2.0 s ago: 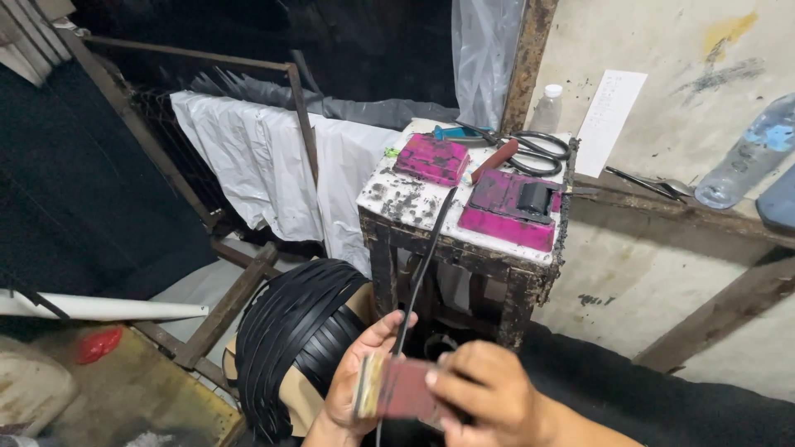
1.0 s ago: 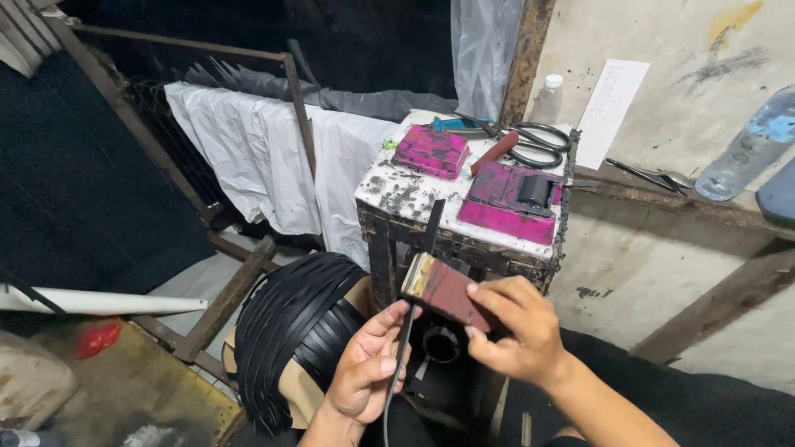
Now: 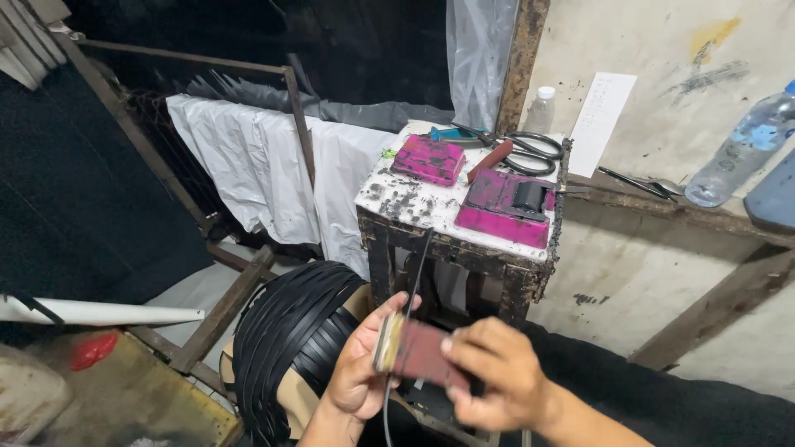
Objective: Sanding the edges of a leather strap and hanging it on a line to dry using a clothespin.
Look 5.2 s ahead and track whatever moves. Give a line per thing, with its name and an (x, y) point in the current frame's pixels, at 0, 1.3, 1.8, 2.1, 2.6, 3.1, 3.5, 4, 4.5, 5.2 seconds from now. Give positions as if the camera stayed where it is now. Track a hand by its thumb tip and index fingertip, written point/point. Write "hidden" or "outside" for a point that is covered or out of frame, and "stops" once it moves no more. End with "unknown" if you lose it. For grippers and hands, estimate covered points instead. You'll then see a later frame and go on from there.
black leather strap: (409, 308) (403, 323) (398, 366) (392, 404) (397, 400) (398, 410) (408, 380) (399, 348) (406, 343) (437, 359)
reddish-brown sanding block: (422, 351) (416, 368) (440, 311) (420, 362) (436, 343) (434, 355) (460, 304) (561, 113) (535, 145) (535, 145)
left hand: (392, 357)/(406, 298) (392, 357)/(404, 304) (390, 381)/(409, 328) (397, 353)/(402, 323) (398, 373)/(414, 323) (401, 387)/(418, 335) (401, 392)/(420, 341) (395, 361)/(401, 310) (407, 339)/(399, 282) (423, 351)/(402, 296)
right hand: (455, 372)/(453, 336) (453, 382)/(447, 347) (465, 351)/(466, 320) (461, 378)/(453, 347) (471, 366)/(468, 332) (476, 367)/(479, 334) (490, 346)/(498, 315) (573, 148)/(585, 119) (530, 216)/(530, 224) (443, 387)/(439, 372)

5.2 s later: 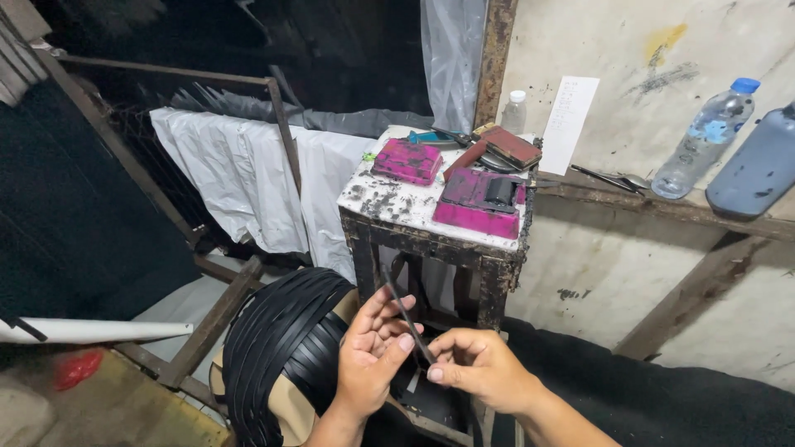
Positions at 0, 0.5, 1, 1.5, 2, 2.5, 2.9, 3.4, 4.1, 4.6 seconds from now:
black leather strap: (422, 348) (444, 327) (426, 328) (376, 320) (435, 358) (503, 402) (507, 342) (479, 286) (453, 288) (364, 174)
right hand: (429, 373)/(425, 360) (441, 346)/(452, 335) (425, 332)/(427, 328) (466, 405)/(446, 396) unknown

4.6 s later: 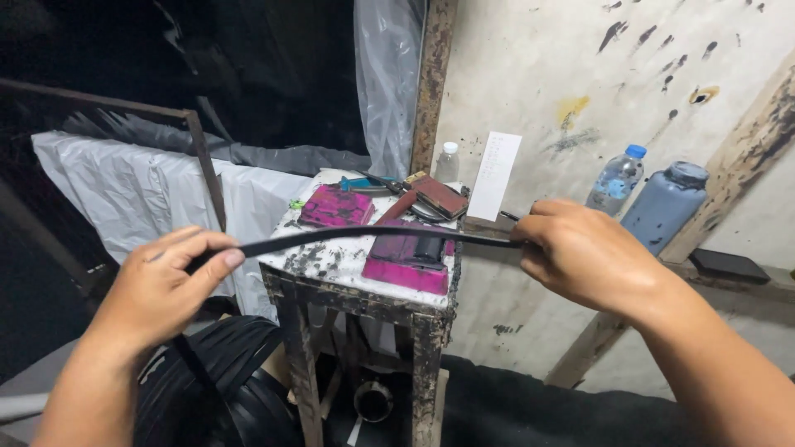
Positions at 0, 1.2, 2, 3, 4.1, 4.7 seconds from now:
black leather strap: (292, 241) (298, 164) (251, 149) (285, 214) stops
left hand: (235, 257)/(238, 254) (256, 171)/(255, 164) (190, 158)/(188, 156) (231, 216)/(236, 202) (406, 233)/(408, 233) (406, 234)/(409, 233)
right hand: (526, 261)/(525, 247) (427, 233)/(436, 231) (426, 228)/(420, 218) (419, 234)/(404, 231) (427, 236)/(425, 237) (447, 238)/(443, 237)

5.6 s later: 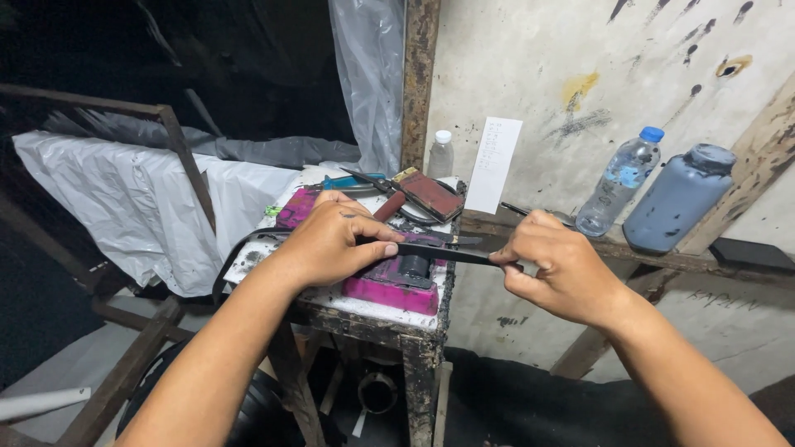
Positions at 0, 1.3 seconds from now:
black leather strap: (416, 250) (485, 268)
right hand: (504, 264)/(502, 266) (650, 311)/(646, 303)

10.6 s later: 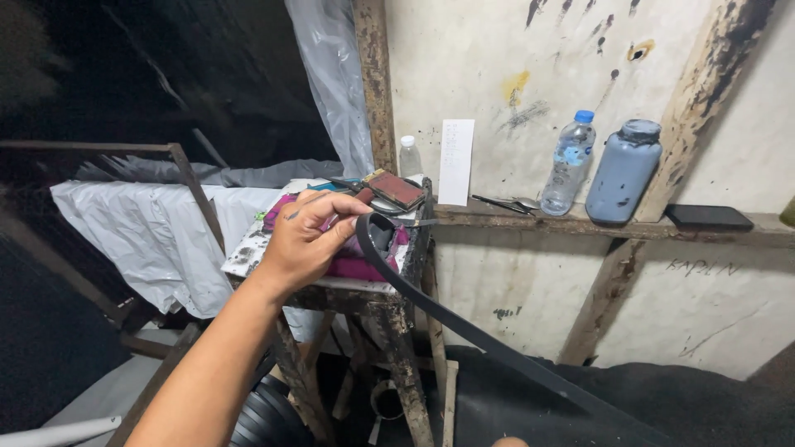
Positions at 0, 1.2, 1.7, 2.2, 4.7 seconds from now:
black leather strap: (478, 338) outside outside outside hidden

